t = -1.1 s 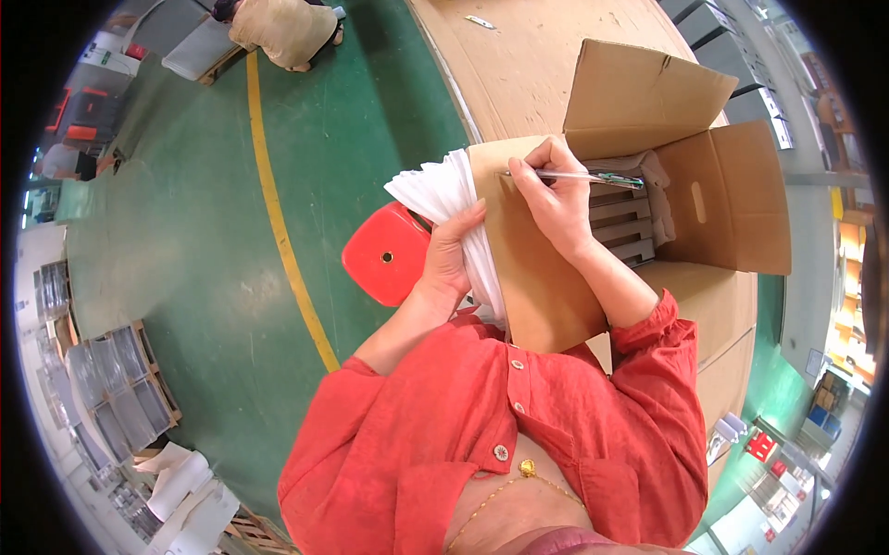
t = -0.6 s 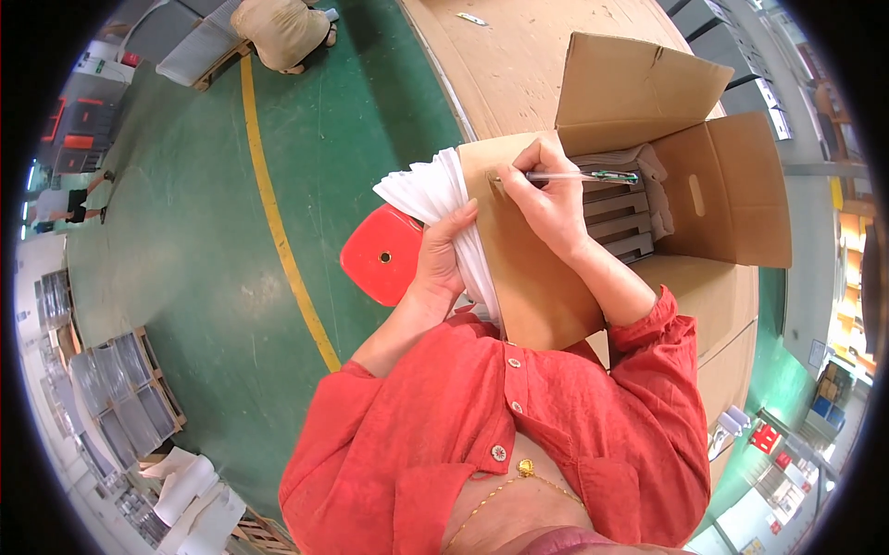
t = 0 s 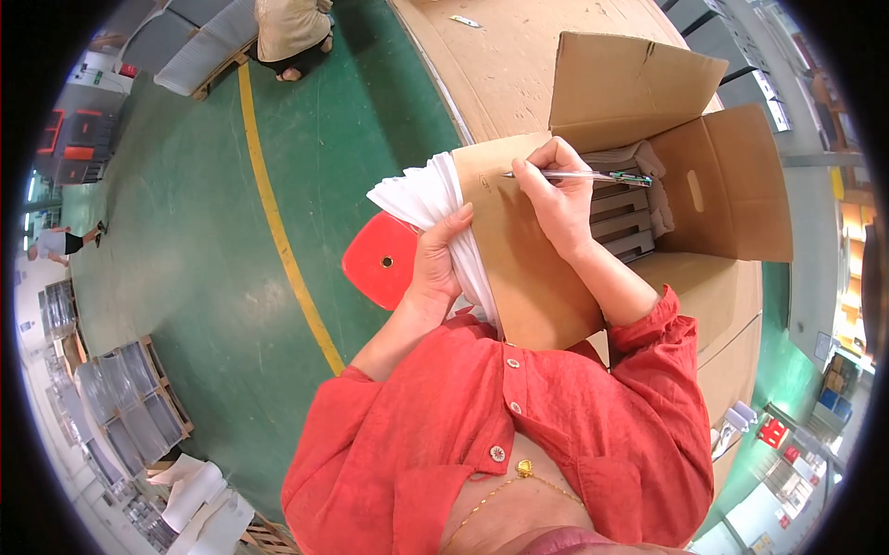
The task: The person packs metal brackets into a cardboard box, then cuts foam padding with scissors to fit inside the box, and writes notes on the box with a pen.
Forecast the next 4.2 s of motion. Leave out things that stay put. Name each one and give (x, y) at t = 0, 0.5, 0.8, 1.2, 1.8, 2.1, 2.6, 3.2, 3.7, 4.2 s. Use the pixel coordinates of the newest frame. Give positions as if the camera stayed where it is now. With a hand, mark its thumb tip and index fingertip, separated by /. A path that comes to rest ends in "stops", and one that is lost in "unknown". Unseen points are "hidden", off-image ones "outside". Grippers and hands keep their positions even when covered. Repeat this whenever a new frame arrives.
right hand: (517, 163)/(532, 176) (517, 162)/(532, 173) (509, 169)/(527, 177) (510, 171)/(530, 180) (513, 176)/(531, 184) (507, 175)/(527, 183) (502, 177)/(517, 182) (531, 158)/(545, 172) (529, 171)/(543, 181) (528, 171)/(542, 182)

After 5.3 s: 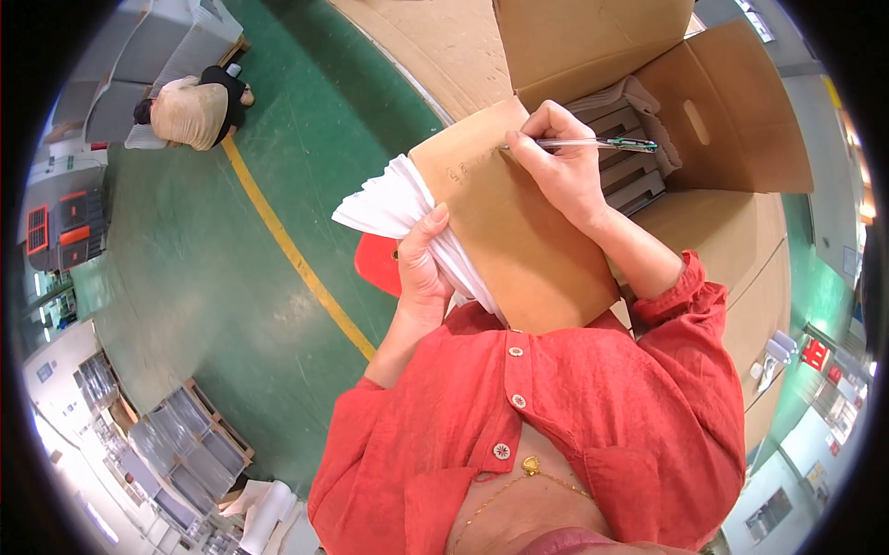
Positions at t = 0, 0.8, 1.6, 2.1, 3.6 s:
clear pen with green clip: (579, 143) (587, 144) (560, 221) (572, 218) (656, 362)
stack of white foam sheets: (411, 219) (411, 218) (428, 232) (423, 231) (716, 375)
left hand: (442, 210)/(446, 180) (441, 210)/(446, 179) (452, 218)/(459, 187) (444, 217)/(453, 188) (738, 350)/(743, 324)
right hand: (512, 135)/(529, 145) (519, 135)/(537, 144) (495, 215)/(506, 215) (505, 214)/(519, 217) (672, 349)/(690, 346)

